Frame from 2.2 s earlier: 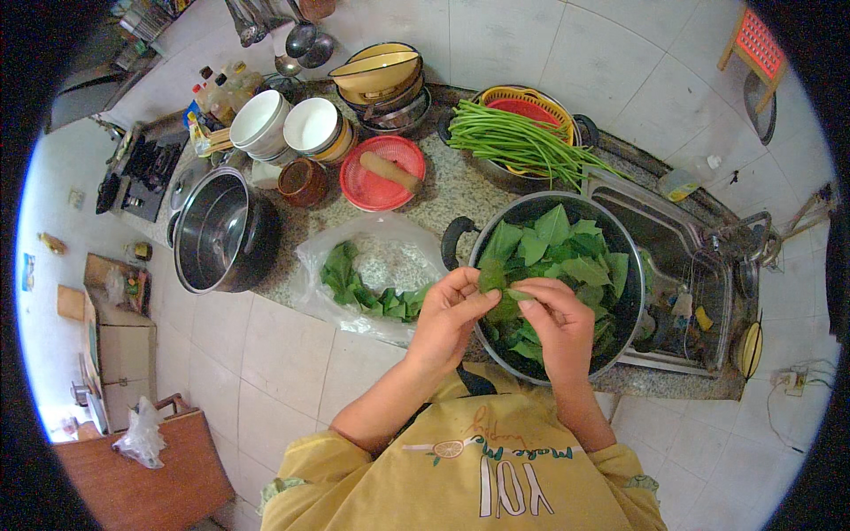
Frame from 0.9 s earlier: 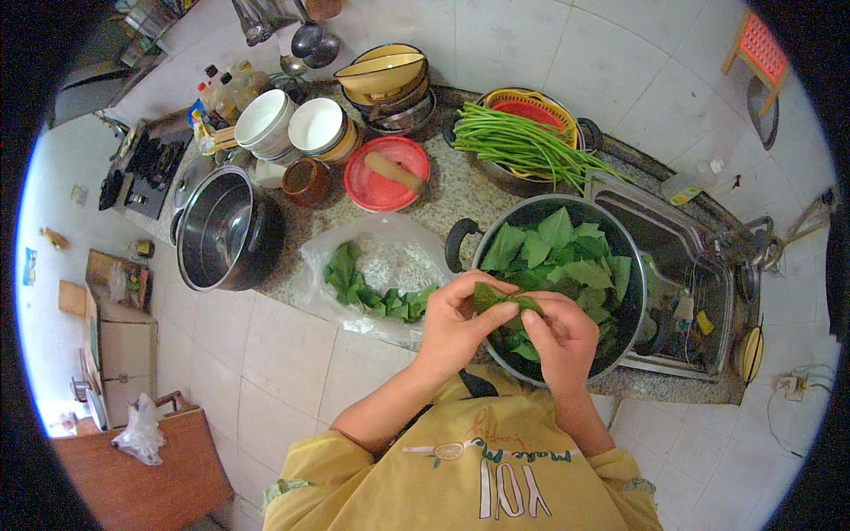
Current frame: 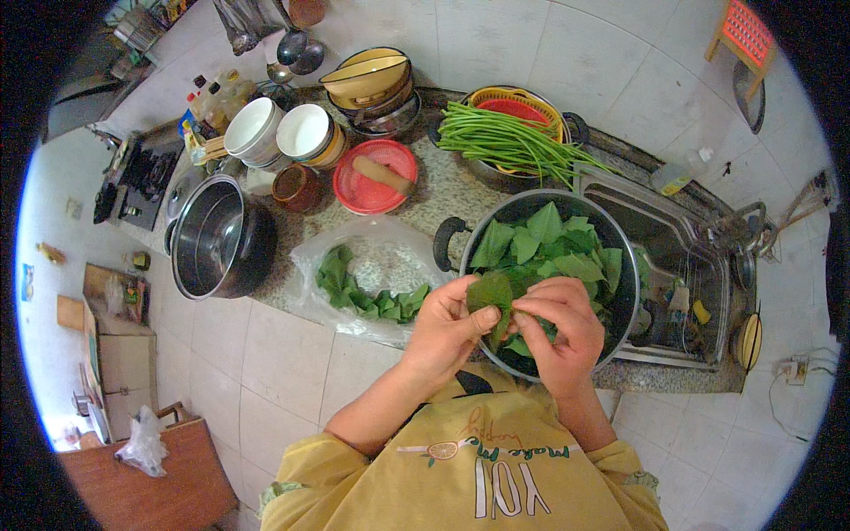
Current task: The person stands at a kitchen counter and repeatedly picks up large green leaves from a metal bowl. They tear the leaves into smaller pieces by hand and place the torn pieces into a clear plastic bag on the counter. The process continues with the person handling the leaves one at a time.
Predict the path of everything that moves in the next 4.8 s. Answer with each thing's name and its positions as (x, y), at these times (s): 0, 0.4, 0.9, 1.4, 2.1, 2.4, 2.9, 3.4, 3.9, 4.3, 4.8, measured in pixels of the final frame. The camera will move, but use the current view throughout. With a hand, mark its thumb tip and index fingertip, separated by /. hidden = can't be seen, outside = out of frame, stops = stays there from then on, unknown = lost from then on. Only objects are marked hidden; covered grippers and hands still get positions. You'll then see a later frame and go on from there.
small olive-green leaf: (490, 297) (497, 308) (506, 305) (503, 310) (504, 309) (505, 309) (528, 306) (573, 272) stops
large pointed green leaf: hidden hidden hidden hidden hidden hidden hidden hidden (403, 280) (389, 264) (465, 276)
left hand: (496, 305)/(500, 291) (490, 312)/(493, 299) (448, 283)/(454, 269) (456, 256)/(467, 255) (496, 291)/(494, 285) (491, 282)/(493, 286) (533, 320)/(527, 307) (414, 300)/(408, 296) (405, 292)/(390, 290) (388, 274)/(384, 286) (457, 309)/(448, 296)
right hand: (518, 316)/(521, 304) (517, 319)/(524, 306) (528, 311)/(532, 300) (528, 308)/(529, 300) (521, 314)/(522, 308) (521, 313)/(521, 306) (546, 305)/(546, 295) (591, 289)/(598, 287) (566, 302)/(570, 287) (497, 319)/(500, 292) (504, 291)/(496, 282)

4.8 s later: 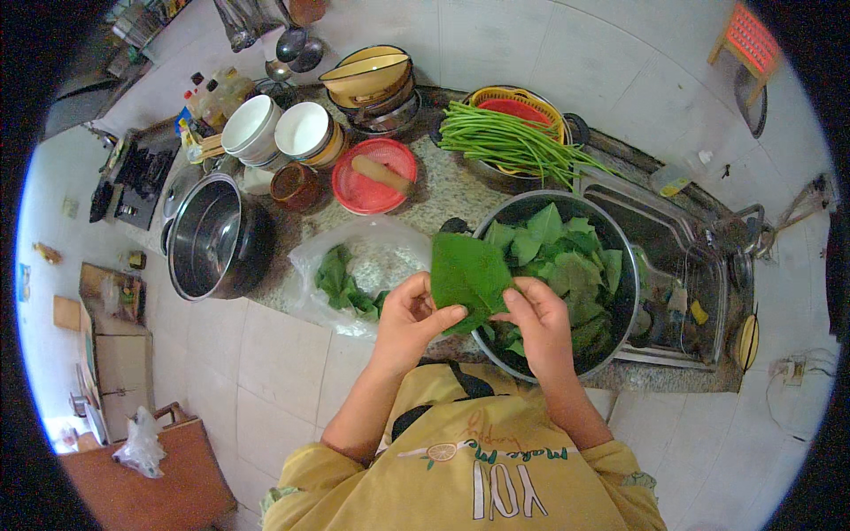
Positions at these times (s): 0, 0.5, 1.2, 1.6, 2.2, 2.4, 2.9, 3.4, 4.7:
large pointed green leaf: (467, 277) (466, 296) (474, 300) (483, 301) (505, 307) (509, 309) (527, 311) (525, 350) (518, 310)
left hand: (460, 311)/(450, 298) (478, 316)/(474, 284) (438, 269)/(451, 268) (451, 286)/(447, 272) (451, 320)/(455, 321) (450, 330)/(458, 322) (507, 341)/(516, 332) (507, 330)/(513, 320) (448, 263)/(462, 268)
right hand: (507, 293)/(498, 283) (509, 298)/(511, 286) (506, 316)/(513, 281) (516, 318)/(524, 291) (548, 320)/(551, 328) (549, 319)/(555, 332) (543, 335)/(550, 345) (524, 321)/(529, 314) (547, 298)/(554, 306)

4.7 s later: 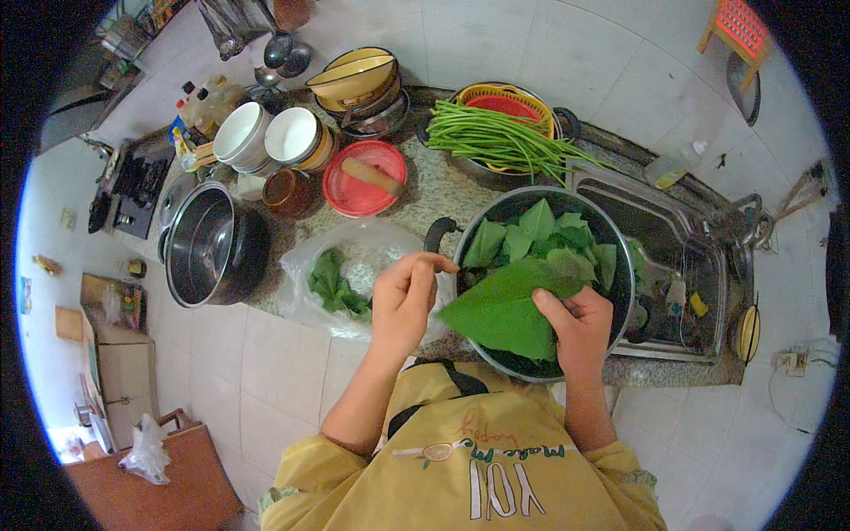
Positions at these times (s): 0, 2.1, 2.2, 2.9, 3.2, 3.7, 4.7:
large pointed green leaf: (507, 308) (554, 255) stops
dark green lobed leaf: hidden (379, 285) (379, 285) (447, 308) (463, 310) (484, 310) (472, 325)
left hand: (434, 264)/(449, 268) (385, 291)/(379, 282) (381, 287)/(376, 279) (436, 312)/(439, 275) (455, 317)/(459, 259) (477, 318)/(470, 280) (485, 306)/(475, 293)
right hand: (537, 295)/(544, 304) (583, 277)/(579, 263) (583, 277)/(578, 263) (465, 310)/(464, 285) (480, 309)/(481, 299) (512, 293)/(502, 315) (489, 325)/(488, 340)

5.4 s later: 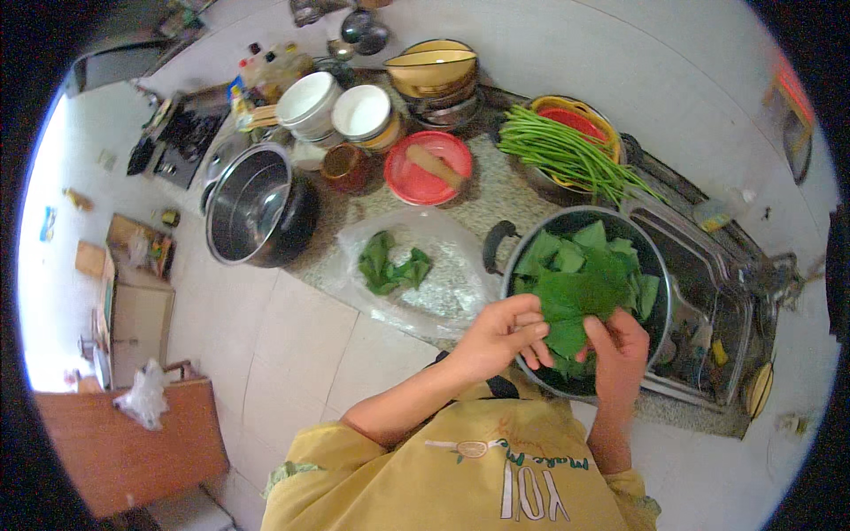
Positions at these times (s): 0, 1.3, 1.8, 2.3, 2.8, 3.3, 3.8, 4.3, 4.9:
dark green lobed leaf: (576, 305) (606, 271) (606, 271) (606, 271) (606, 271) (606, 271) hidden hidden hidden
heart-shaped green leaf: (413, 268) (490, 282) (525, 319) (522, 324) (517, 328) (521, 335) (505, 338) (503, 349) (509, 332)
left hand: (547, 334)/(557, 316) (477, 279)/(480, 274) (514, 316)/(518, 268) (506, 298)/(506, 295) (520, 296)/(521, 296) (523, 315)/(522, 299) (418, 254)/(424, 244) (496, 324)/(491, 257) (515, 319)/(520, 274)
right hand: (589, 319)/(588, 320) (528, 329)/(541, 292) (552, 317)/(545, 288) (542, 324)/(547, 287) (541, 335)/(551, 284) (547, 325)/(551, 282) (536, 325)/(543, 286) (531, 328)/(537, 289) (530, 324)/(548, 277)

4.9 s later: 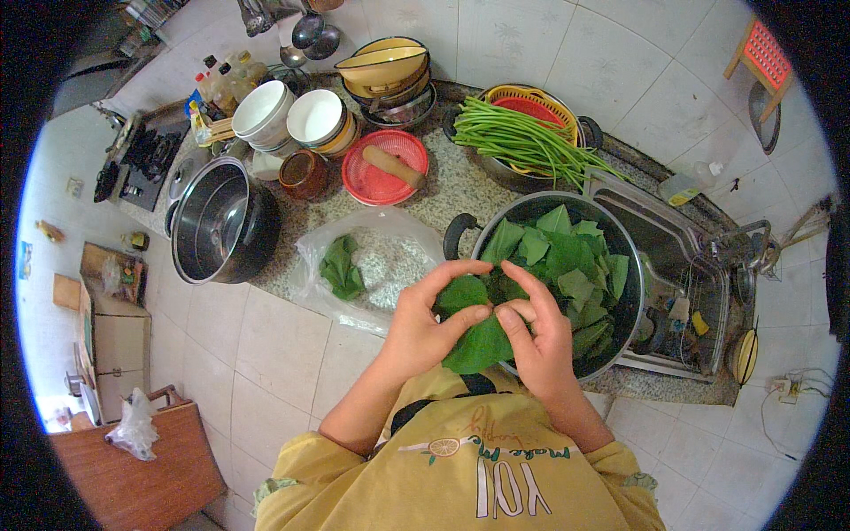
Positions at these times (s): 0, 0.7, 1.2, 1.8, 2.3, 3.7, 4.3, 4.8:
heart-shaped green leaf: (474, 327) (468, 322) (472, 327) (503, 321) (498, 324) (497, 317) (493, 314) (534, 340)
left hand: (481, 312)/(481, 266) (490, 313)/(478, 260) (479, 299)/(476, 272) (465, 288)/(467, 264) (493, 311)/(490, 293) (417, 270)/(427, 295) (493, 300)/(497, 290) (503, 341)/(515, 330)
right hand: (497, 316)/(510, 267) (493, 320)/(496, 282) (488, 325)/(492, 306) (526, 311)/(524, 307) (521, 320)/(519, 312) (520, 323)/(521, 315) (516, 327)/(510, 313) (563, 322)/(560, 312)

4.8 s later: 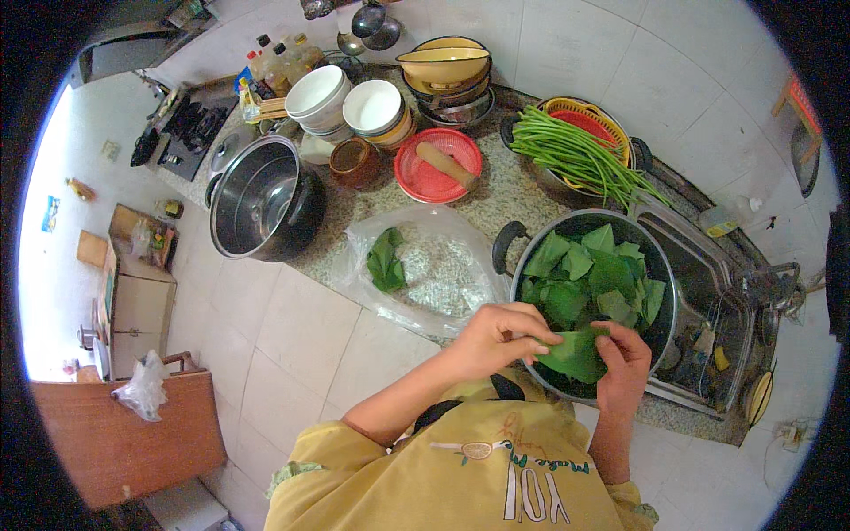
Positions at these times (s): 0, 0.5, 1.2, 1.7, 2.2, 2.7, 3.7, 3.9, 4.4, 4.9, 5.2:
heart-shaped green leaf: (572, 353) (547, 346) (581, 383) (610, 379) (627, 365) (619, 379) (657, 410) (654, 403) (659, 384) (589, 326) (589, 326)
left hand: (543, 351)/(557, 341) (504, 305)/(525, 300) (631, 381)/(637, 374) (665, 383)/(665, 377) (669, 380)/(679, 371) (669, 384)/(678, 378) (710, 388)/(700, 392) (716, 344)/(710, 346) (683, 383)/(700, 359) (593, 326)/(604, 300) (578, 311)/(585, 288)
right hand: (601, 340)/(599, 329) (595, 353)/(601, 334) (639, 388)/(645, 378) (662, 395)/(674, 377) (669, 392)/(688, 381) (662, 398)/(678, 382) (701, 410)/(706, 409) (703, 409)/(706, 404) (698, 390)/(707, 378) (656, 356)/(659, 346) (631, 337)/(631, 329)

